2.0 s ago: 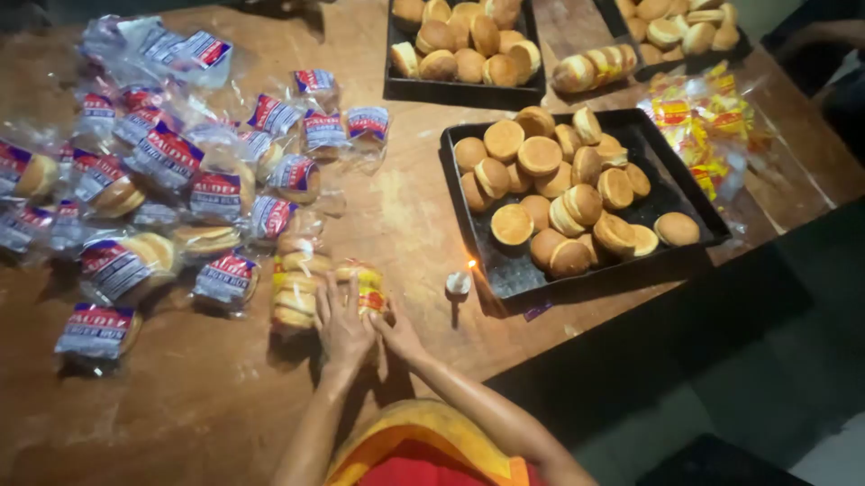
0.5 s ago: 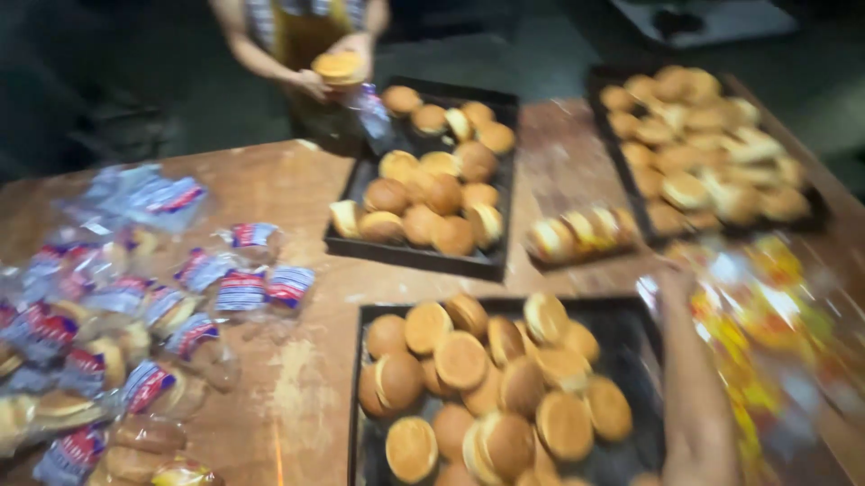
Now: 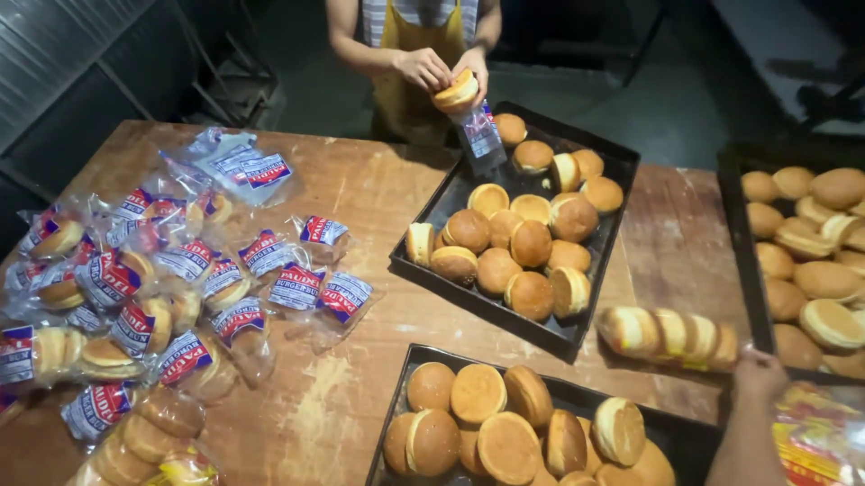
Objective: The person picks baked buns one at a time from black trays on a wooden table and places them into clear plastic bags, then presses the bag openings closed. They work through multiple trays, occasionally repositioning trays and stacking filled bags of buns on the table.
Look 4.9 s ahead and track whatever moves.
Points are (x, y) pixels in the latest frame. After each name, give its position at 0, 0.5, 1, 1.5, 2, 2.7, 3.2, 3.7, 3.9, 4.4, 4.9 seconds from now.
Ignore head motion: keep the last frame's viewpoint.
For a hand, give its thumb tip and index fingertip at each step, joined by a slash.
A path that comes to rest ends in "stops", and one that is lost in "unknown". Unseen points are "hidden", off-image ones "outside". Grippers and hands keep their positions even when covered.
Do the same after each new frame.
yellow-label pack of buns: (669, 337) outside hidden outside outside outside outside outside outside outside outside
right hand: (744, 343)/(741, 351) (864, 442)/outside outside outside outside outside outside outside outside outside outside

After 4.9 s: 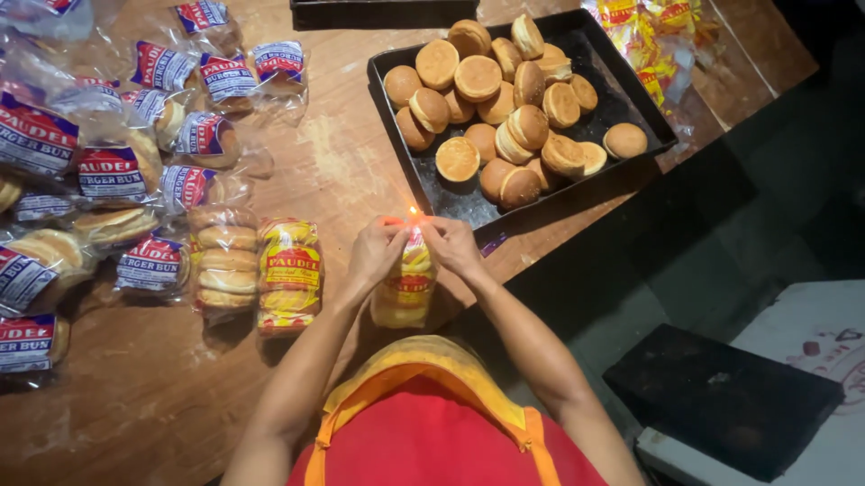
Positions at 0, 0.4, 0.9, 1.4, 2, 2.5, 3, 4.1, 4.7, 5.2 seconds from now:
yellow-label pack of buns: (406, 279) (406, 280) (406, 279) (405, 280) (405, 311) (404, 322) (402, 314) (380, 295) (394, 294) (458, 279)
left hand: (408, 230)/(408, 228) (403, 221)/(399, 228) (402, 221)/(396, 229) (406, 221)/(396, 231) (400, 292)/(383, 287) (398, 308)/(386, 292) (382, 289)/(387, 279) (389, 305)/(377, 281) (399, 271)/(391, 274) (404, 246)/(431, 242)
right hand: (423, 223)/(417, 221) (422, 217)/(423, 223) (421, 217)/(423, 227) (420, 221)/(423, 228) (415, 292)/(425, 280) (411, 292)/(418, 278) (430, 340)/(427, 284) (392, 297)/(383, 293) (375, 333)/(400, 259) (457, 294)/(433, 233)

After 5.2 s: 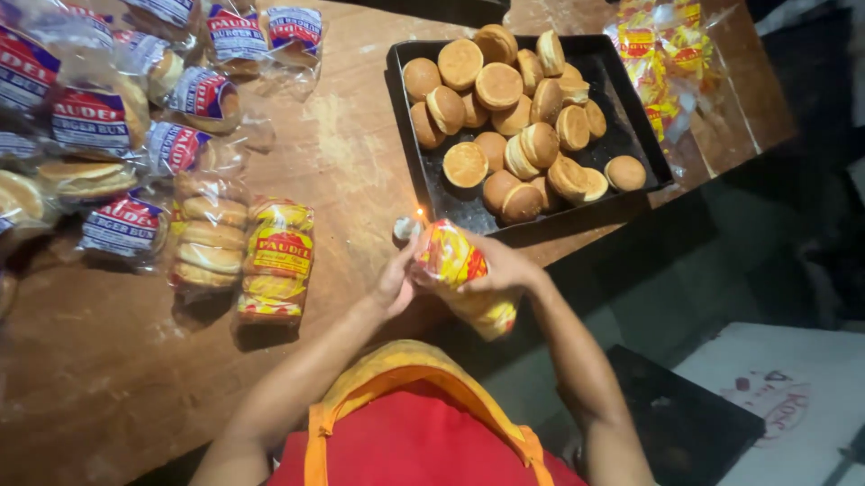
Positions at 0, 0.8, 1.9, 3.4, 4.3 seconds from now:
yellow-label pack of buns: (462, 277) (468, 262) (460, 294) (336, 244) (239, 264)
clear pack of stacked buns: (210, 236) (210, 236) (210, 236) (210, 236) (198, 285)
left hand: (412, 236)/(437, 236) (394, 232)/(431, 228) (434, 264)/(447, 262) (351, 274)/(337, 225) (201, 303)/(178, 295)
right hand: (462, 291)/(445, 227) (463, 271)/(433, 229) (478, 328)/(452, 267) (437, 296)/(425, 292) (406, 280)/(407, 256)

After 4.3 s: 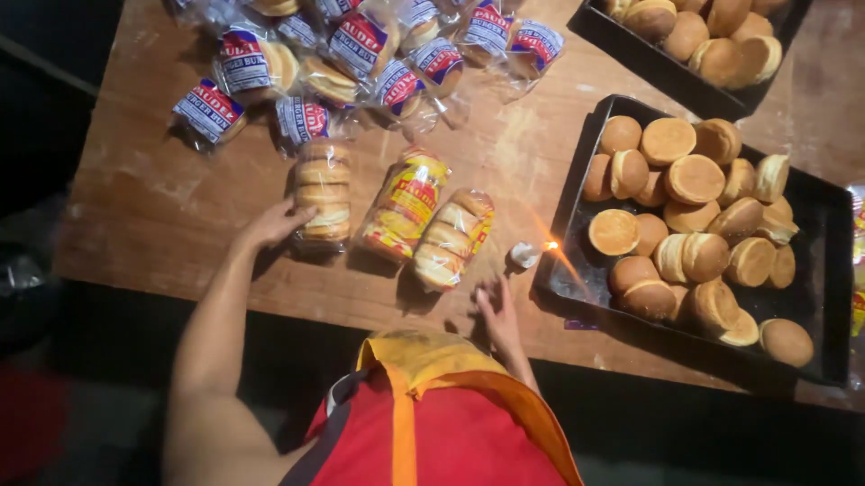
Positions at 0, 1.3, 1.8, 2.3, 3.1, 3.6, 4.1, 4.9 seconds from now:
clear pack of stacked buns: (322, 196) (380, 283) stops
clear plastic bag with yellow print: hidden hidden outside (791, 327) (790, 415) (632, 353) (569, 320) (662, 309)
golden sliced bun: (704, 258) (704, 258) (704, 258) (704, 258) (704, 258) (704, 258) (672, 236) (610, 329)
left hand: (315, 211)/(304, 197) (450, 298)/(463, 285) (556, 320)/(565, 312) (655, 351)/(659, 340) (681, 406)/(683, 391) (593, 338)/(589, 340) (515, 325)/(527, 333) (593, 332)/(616, 303)
right hand: (480, 295)/(494, 275) (498, 331)/(494, 332) (834, 366)/(826, 364) (810, 329)/(806, 328) (847, 390)/(832, 384) (668, 361)/(665, 339) (672, 249)/(713, 218) (709, 334)/(715, 329)

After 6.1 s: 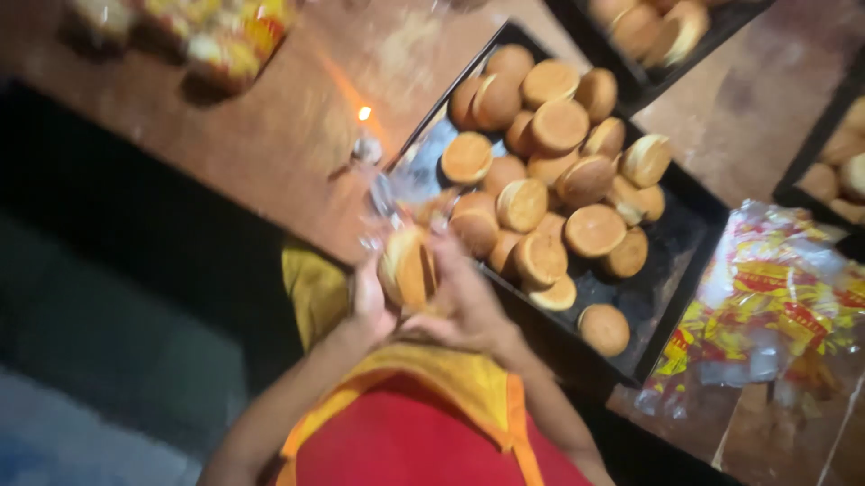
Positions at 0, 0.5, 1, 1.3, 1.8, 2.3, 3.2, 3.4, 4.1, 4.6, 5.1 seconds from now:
clear plastic bag with yellow print: (412, 216) (388, 309) (370, 261) (391, 239) (393, 246) (390, 256) (383, 253) (385, 249) (384, 258) (377, 243) (379, 241)
golden sliced bun: (408, 267) (391, 278) (389, 262) (392, 238) (386, 248) (384, 254) hidden hidden hidden hidden hidden
golden sliced bun: (466, 158) (466, 158) (466, 158) (466, 158) (466, 158) (476, 157) (379, 246) (381, 244) hidden hidden hidden
golden sliced bun: (472, 232) (472, 232) (472, 232) (472, 232) (472, 232) (472, 232) (472, 232) (472, 232) (382, 251) (372, 244) (375, 237)
golden sliced bun: (522, 204) (522, 204) (522, 204) (522, 204) (522, 204) (522, 204) (522, 204) (522, 204) (522, 204) (522, 204) (533, 181)
left hand: (368, 238)/(401, 223) (350, 255)/(349, 241) (423, 280)/(419, 271) (447, 268)/(446, 260) (356, 224)/(350, 216) (349, 236)/(345, 229) (341, 238)/(339, 230) (343, 236)/(339, 229) (353, 245)/(352, 235) (341, 240)/(340, 233) (339, 233)/(337, 227)
right hand: (417, 300)/(433, 241) (416, 318)/(390, 261) (399, 288)/(393, 245) (405, 247)/(392, 231) (429, 188)/(408, 174) (485, 148)/(480, 139) (466, 267)/(459, 262) (518, 227)/(507, 215) (414, 274)/(401, 242) (394, 257)/(391, 238) (545, 174)/(540, 168)

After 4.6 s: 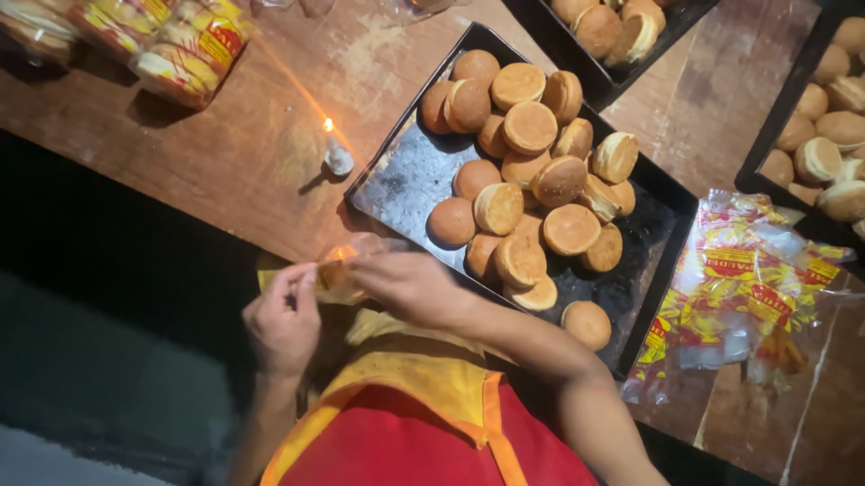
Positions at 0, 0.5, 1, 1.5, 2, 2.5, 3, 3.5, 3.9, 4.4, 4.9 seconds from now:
golden sliced bun: (499, 208) (505, 190) (509, 231) (336, 276) (348, 264) (355, 265) (351, 272) (350, 273) (352, 272) (340, 280) hidden
golden sliced bun: (453, 221) (453, 221) (453, 221) (453, 221) (453, 221) (453, 221) (453, 219) (517, 206) (509, 219) (372, 255) (350, 262)
left hand: (314, 270)/(311, 264) (311, 263)/(308, 257) (299, 267)/(296, 260) (307, 267)/(305, 259) (294, 271)/(292, 262) (296, 268)/(293, 259) (293, 273)/(288, 262) (292, 275)/(287, 265) (299, 275)/(294, 265) (305, 264)/(302, 257) (330, 262)/(328, 255)
right hand: (370, 282)/(365, 263) (516, 184)/(511, 176) (560, 211)/(514, 196) (348, 296)/(330, 253) (407, 240)/(410, 223) (467, 249)/(488, 234) (446, 228)/(461, 193) (560, 226)/(507, 173) (557, 215)/(504, 174) (382, 284)/(385, 220) (375, 271)/(367, 242)

